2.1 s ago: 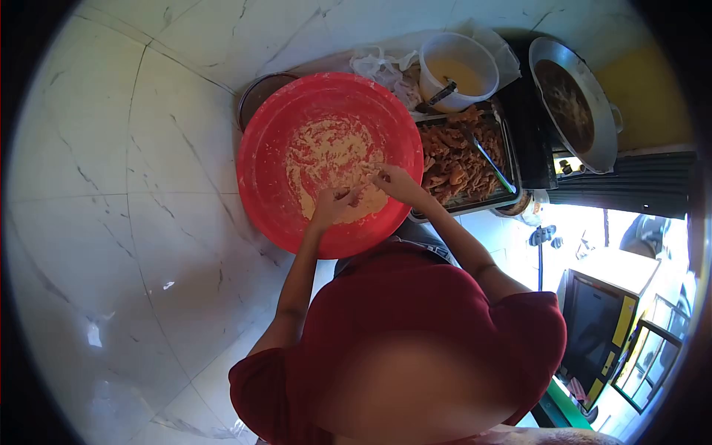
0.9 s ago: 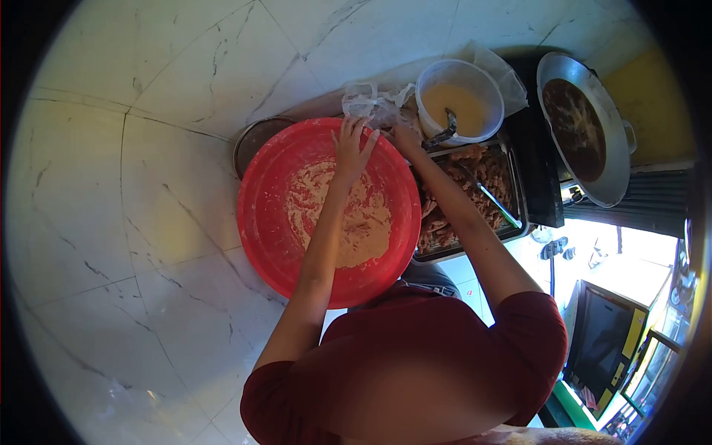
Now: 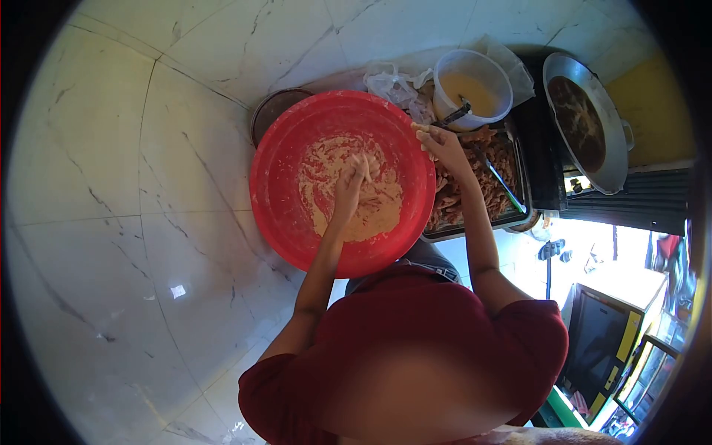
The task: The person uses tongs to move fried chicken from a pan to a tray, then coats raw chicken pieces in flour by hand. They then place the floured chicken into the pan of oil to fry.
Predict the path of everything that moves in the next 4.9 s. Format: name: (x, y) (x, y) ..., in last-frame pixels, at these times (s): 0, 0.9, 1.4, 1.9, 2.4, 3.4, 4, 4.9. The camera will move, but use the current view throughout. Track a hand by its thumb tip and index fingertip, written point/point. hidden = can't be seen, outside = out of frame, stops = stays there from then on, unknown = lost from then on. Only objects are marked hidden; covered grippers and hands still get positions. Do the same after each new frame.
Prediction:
raw chicken piece: hidden hidden hidden hidden (406, 104) (343, 192) (372, 199) (348, 203)
left hand: (365, 167)/(372, 163) (413, 118)/(407, 107) (413, 118)/(408, 107) (412, 119)/(406, 107) (412, 120)/(401, 97) (333, 192)/(335, 181) (313, 236)/(310, 226) (316, 238)/(311, 229)
right hand: (421, 135)/(415, 128) (403, 116)/(403, 112) (394, 120)/(393, 117) (403, 116)/(406, 117) (411, 111)/(413, 114) (360, 208)/(355, 204) (375, 200)/(368, 186) (362, 207)/(366, 205)

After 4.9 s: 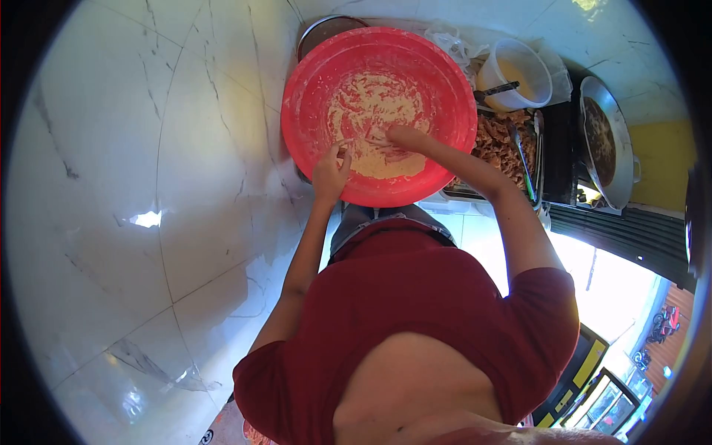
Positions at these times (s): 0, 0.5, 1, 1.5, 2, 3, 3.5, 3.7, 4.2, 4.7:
raw chicken piece: (377, 138) (378, 169) (399, 166) (384, 154) (398, 139) (404, 136) (401, 150) (400, 150) (402, 144) (395, 145)
left hand: (351, 152)/(347, 143) (350, 153)/(347, 143) (352, 152)/(349, 143) (369, 146)/(368, 137) (365, 143)/(361, 131) (378, 151)/(374, 141) (401, 163)/(392, 157) (408, 160)/(391, 154) (399, 162)/(394, 158) (381, 159)/(370, 156)
right hand: (391, 146)/(395, 145) (377, 173)/(384, 164) (400, 173)/(400, 168) (388, 173)/(393, 168) (395, 149)/(393, 144) (410, 141)/(407, 133) (408, 154)/(409, 146) (407, 155)/(408, 147) (406, 143)/(406, 136) (410, 152)/(408, 142)

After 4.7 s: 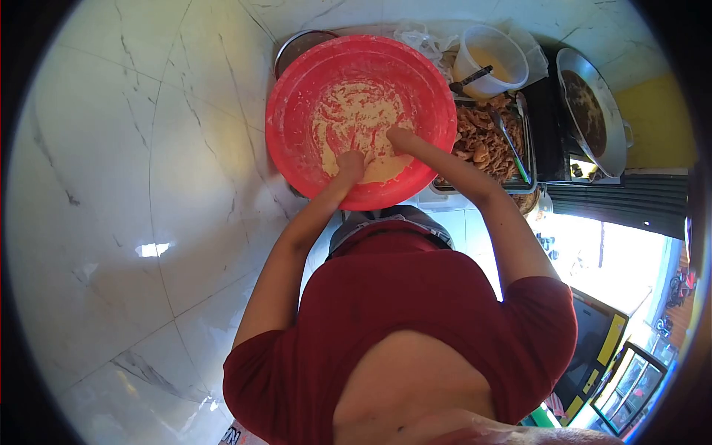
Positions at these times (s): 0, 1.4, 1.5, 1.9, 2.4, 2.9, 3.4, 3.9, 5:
raw chicken piece: (380, 148) (382, 157) (384, 155) (422, 135) (440, 144) (419, 136) (407, 135) (397, 133) hidden
left hand: (369, 164)/(358, 162) (368, 169)/(362, 158) (371, 174)/(366, 165) (414, 148)/(414, 152) (428, 160)/(431, 166) (415, 154)/(409, 149) (412, 153)/(403, 149) (401, 150)/(396, 150) (520, 189)/(519, 180)
right hand: (397, 153)/(393, 143) (394, 150)/(397, 143) (395, 147)/(398, 140) (429, 124)/(425, 120) (446, 136)/(447, 129) (428, 138)/(428, 133) (415, 134)/(419, 130) (403, 139)/(409, 133) (551, 229)/(551, 225)

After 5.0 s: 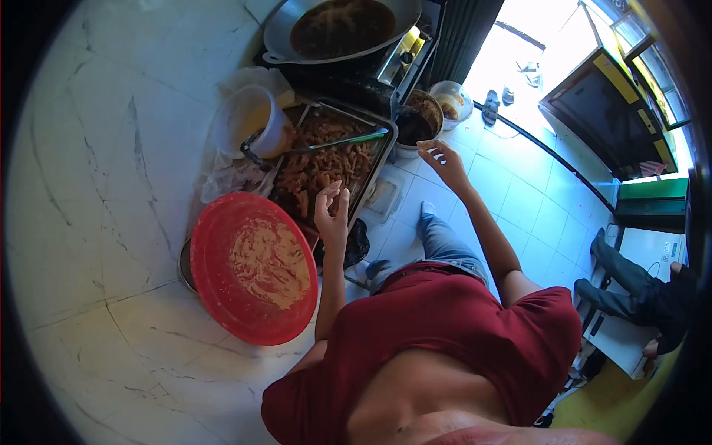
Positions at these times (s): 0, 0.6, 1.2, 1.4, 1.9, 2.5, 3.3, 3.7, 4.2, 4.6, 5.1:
left hand: (346, 191)/(340, 184) (393, 92)/(379, 91) (392, 95)/(378, 94) (381, 124)/(368, 123) (296, 283)/(303, 275) (259, 328)/(263, 325) (262, 325)/(269, 322) (263, 326)/(270, 323) (257, 330)/(266, 323) (256, 330)/(265, 324) (255, 324)/(263, 318)
right hand: (423, 154)/(422, 147) (414, 59)/(417, 58) (414, 60)/(413, 51) (429, 91)/(430, 82) (356, 229)/(360, 224) (288, 279)/(285, 272) (234, 267)/(236, 266) (279, 297)/(278, 299) (280, 236)/(278, 236) (296, 279)/(298, 274) (293, 288)/(298, 280)

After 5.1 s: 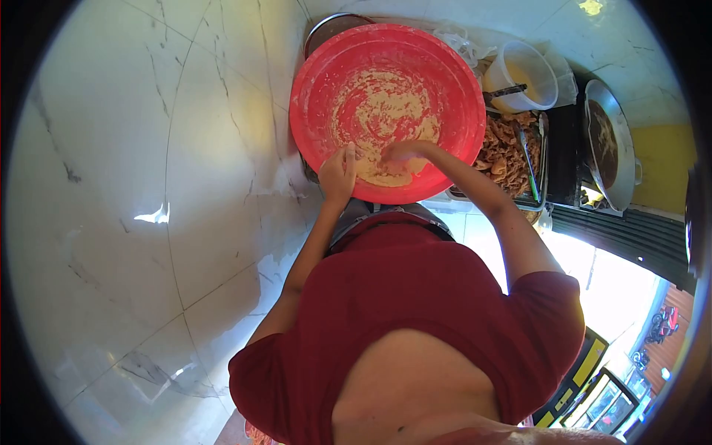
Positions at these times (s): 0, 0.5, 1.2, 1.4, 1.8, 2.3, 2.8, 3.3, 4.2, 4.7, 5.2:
raw chicken piece: hidden (379, 146) hidden hidden hidden hidden hidden (402, 135) (354, 137) (379, 137) (379, 130)
left hand: (352, 148)/(356, 152) (373, 152)/(368, 142) (364, 136)/(356, 131) (380, 144)/(376, 132) (400, 174)/(400, 156) (393, 145)/(388, 139) (398, 174)/(397, 157) (405, 135)/(402, 141) (357, 139)/(349, 140) (373, 127)/(379, 128) (371, 117)/(379, 120)
right hand: (381, 163)/(388, 163) (383, 158)/(383, 140) (387, 163)/(386, 156) (421, 129)/(420, 120) (434, 155)/(435, 147) (436, 152)/(437, 143) (433, 152)/(437, 143) (420, 157)/(426, 148) (387, 150)/(391, 149) (386, 140)/(385, 144) (384, 137)/(381, 136)

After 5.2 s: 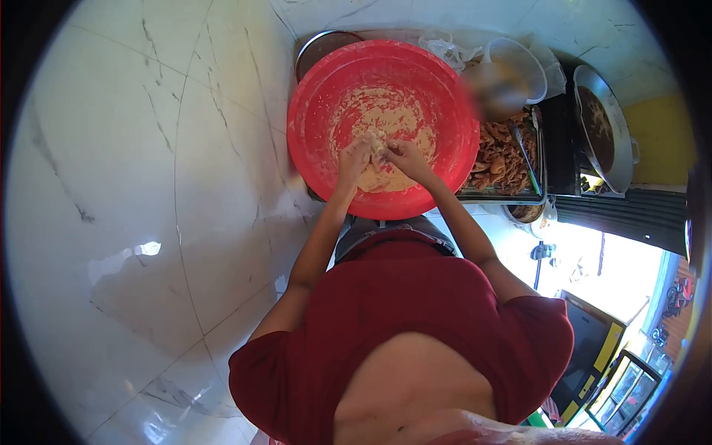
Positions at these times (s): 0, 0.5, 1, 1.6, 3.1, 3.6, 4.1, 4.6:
raw chicken piece: (376, 147) (377, 150) (379, 143) (425, 140) (614, 169) (613, 168) (622, 169) hidden
left hand: (367, 135)/(375, 137) (374, 144)/(357, 127) (380, 141)/(362, 120) (419, 136)/(404, 113) (509, 148)/(506, 137) (507, 148)/(507, 138) (511, 148)/(508, 136) (390, 168)/(379, 157)
right hand: (382, 153)/(379, 152) (389, 148)/(380, 153) (389, 161)/(387, 156) (426, 152)/(423, 149) (615, 172)/(615, 170) (610, 172)/(612, 168) (592, 193)/(589, 189) (478, 163)/(473, 164)

